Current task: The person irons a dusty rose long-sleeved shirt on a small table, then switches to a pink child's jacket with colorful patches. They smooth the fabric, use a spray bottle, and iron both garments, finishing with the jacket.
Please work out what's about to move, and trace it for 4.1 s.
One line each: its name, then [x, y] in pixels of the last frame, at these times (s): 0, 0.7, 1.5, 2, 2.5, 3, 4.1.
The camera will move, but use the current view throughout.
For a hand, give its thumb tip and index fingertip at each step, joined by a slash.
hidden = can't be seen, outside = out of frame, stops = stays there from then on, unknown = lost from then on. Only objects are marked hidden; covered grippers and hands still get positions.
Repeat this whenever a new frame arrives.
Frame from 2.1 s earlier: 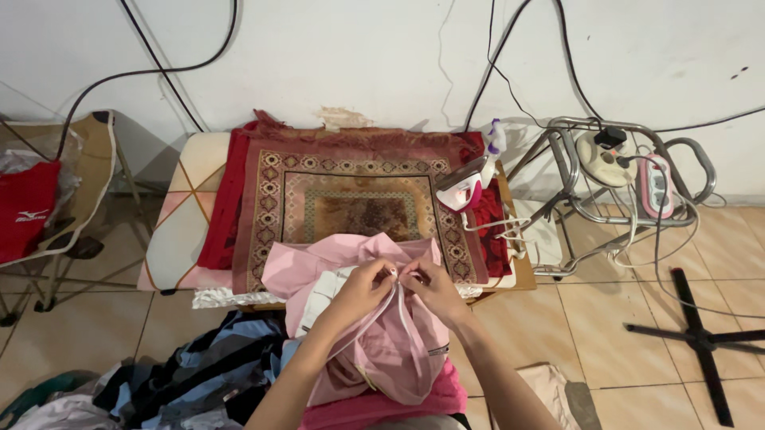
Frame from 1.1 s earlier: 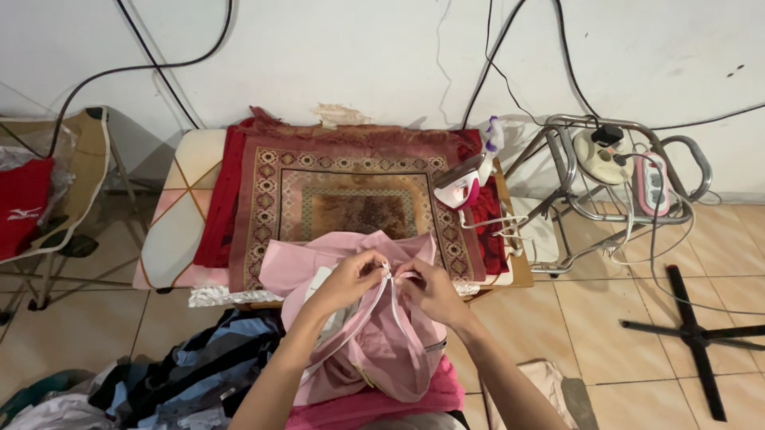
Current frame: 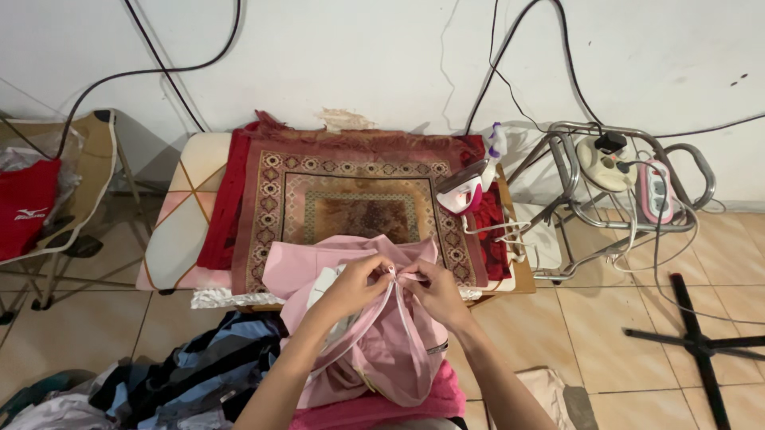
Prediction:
pink jacket with colorful pockets: [362, 313] [361, 310] [361, 313] [361, 312] [375, 292] [390, 273] [346, 229]
left hand: [392, 278]/[390, 271] [396, 292]/[400, 288] [392, 293]/[396, 287] [395, 303]/[400, 296] [383, 357]/[388, 350] [302, 357]/[306, 345] [300, 251]/[291, 238]
right hand: [402, 281]/[400, 278] [404, 266]/[402, 270] [407, 280]/[404, 281] [405, 277]/[402, 283] [463, 222]/[457, 226] [511, 178]/[507, 185] [430, 251]/[437, 243]

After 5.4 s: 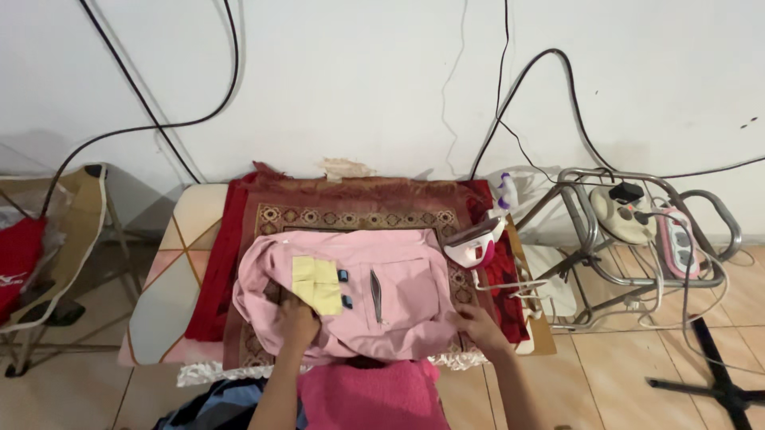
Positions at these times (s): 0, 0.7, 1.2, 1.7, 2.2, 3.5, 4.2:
pink jacket with colorful pockets: [349, 293] [358, 291] [351, 224] [343, 253] [347, 284] [326, 293] [327, 287]
left hand: [318, 314]/[306, 297] [134, 241]/[153, 236] [145, 94]/[180, 92] [125, 241]/[135, 243] [255, 347]/[242, 363] [293, 224]/[285, 222] [294, 209]/[294, 212]
right hand: [451, 313]/[449, 317] [567, 242]/[546, 234] [575, 147]/[554, 143] [592, 284]/[564, 269] [495, 364]/[491, 367] [390, 225]/[387, 204] [394, 225]/[389, 218]

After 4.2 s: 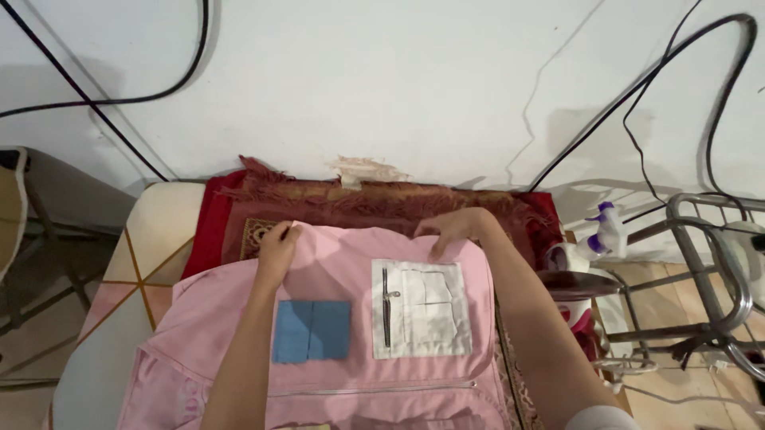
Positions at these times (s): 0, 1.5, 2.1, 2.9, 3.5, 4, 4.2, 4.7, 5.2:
pink jacket with colorful pockets: [341, 340] [338, 329] [343, 324] [343, 326] stops
left hand: [297, 227]/[296, 229] [374, 271]/[397, 249] [299, 215]/[294, 213] [235, 244]/[215, 251] [192, 237]/[190, 228] [179, 263]/[177, 254] [179, 259]/[176, 260] [178, 269]/[172, 266] [277, 262]/[268, 238]
right hand: [437, 259]/[426, 242] [399, 288]/[389, 279] [450, 227]/[447, 209] [433, 226]/[440, 215] [434, 228]/[441, 216] [312, 317]/[299, 278] [265, 355]/[258, 317] [245, 362]/[242, 349] [405, 237]/[432, 214]

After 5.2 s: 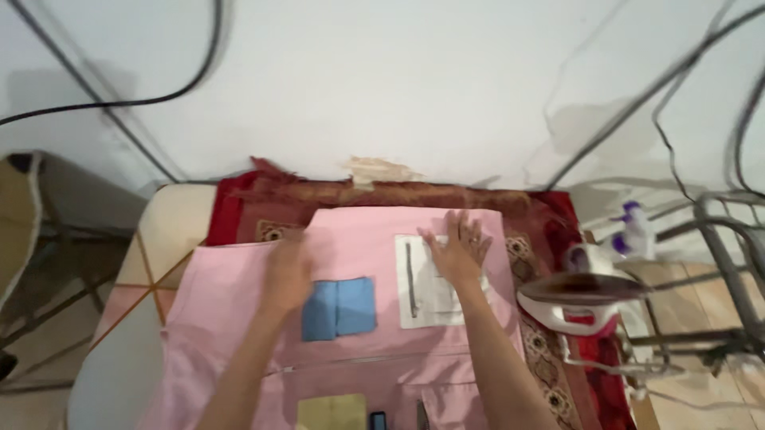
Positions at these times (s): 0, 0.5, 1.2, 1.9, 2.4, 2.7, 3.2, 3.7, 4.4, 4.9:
white spray bottle with purple nozzle: [610, 248] [610, 248] [751, 288] [420, 363] [434, 346] [482, 340] [543, 375] [662, 383] [661, 253] [622, 266]
left hand: [303, 259]/[296, 234] [346, 254]/[331, 223] [441, 336]/[428, 302] [395, 377]/[372, 350] [404, 356]/[382, 318] [451, 354]/[433, 317] [481, 370]/[477, 330] [481, 376]/[478, 335] [494, 373]/[484, 346] [494, 376]/[488, 348]
right hand: [430, 238]/[457, 216] [703, 332]/[669, 342] [725, 287]/[740, 288] [382, 333]/[373, 311] [402, 302]/[395, 287] [461, 294]/[456, 302] [528, 321]/[522, 331] [643, 334]/[655, 331] [658, 241]/[659, 230] [615, 313]/[628, 298]

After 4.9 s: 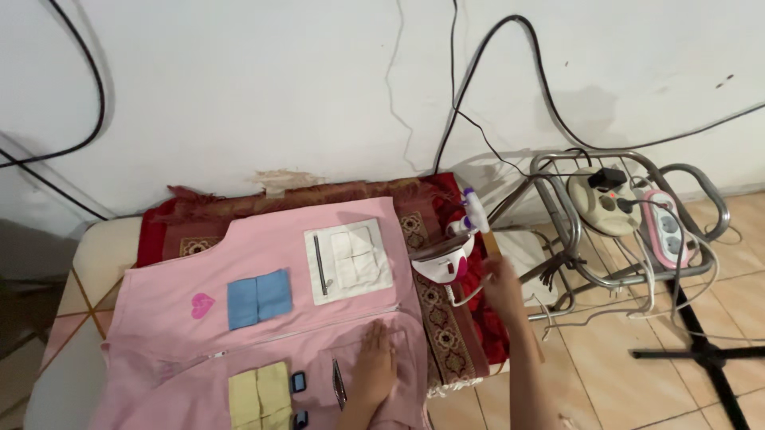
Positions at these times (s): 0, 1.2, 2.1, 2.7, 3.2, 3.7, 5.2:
white and magenta iron: [443, 260] [378, 271] [394, 253] [394, 235] [327, 268] [279, 258] [221, 306]
left hand: [392, 348]/[386, 325] [326, 300]/[311, 280] [349, 298]/[337, 274] [336, 295]/[334, 276] [263, 326]/[241, 304] [262, 324]/[240, 307] [110, 316]/[103, 318]
right hand: [479, 273]/[487, 258] [362, 243]/[381, 242] [385, 227]/[399, 231] [379, 214]/[397, 218] [306, 251]/[322, 240] [256, 263]/[268, 242] [190, 311]/[205, 289]

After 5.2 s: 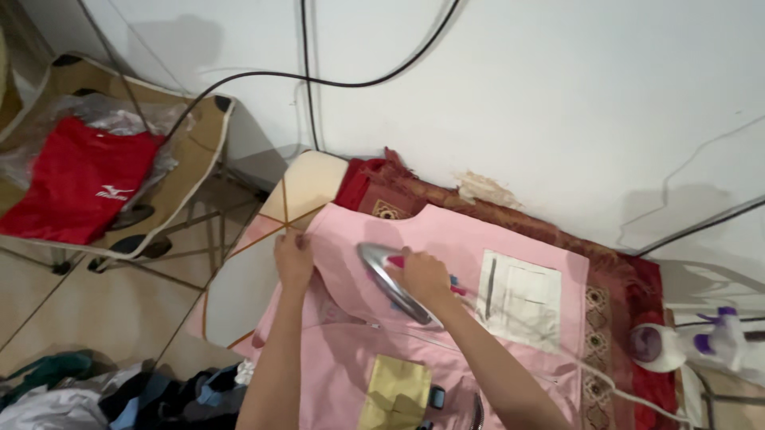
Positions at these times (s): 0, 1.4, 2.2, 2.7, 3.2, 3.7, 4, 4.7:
white and magenta iron: [404, 283] [397, 307] [442, 286] [450, 313] [450, 321] [524, 347] [524, 336] [563, 342]
left hand: [309, 239]/[302, 237] [295, 251]/[305, 240] [343, 264]/[338, 245] [415, 301]/[412, 272] [412, 303]/[408, 275] [437, 312]/[433, 287] [478, 343]/[478, 314] [483, 342]/[481, 311]
right hand: [384, 276]/[399, 261] [376, 303]/[388, 284] [431, 270]/[451, 264] [445, 282]/[461, 282] [449, 289]/[463, 289] [531, 312]/[548, 320] [527, 308]/[544, 315] [567, 315]/[587, 321]

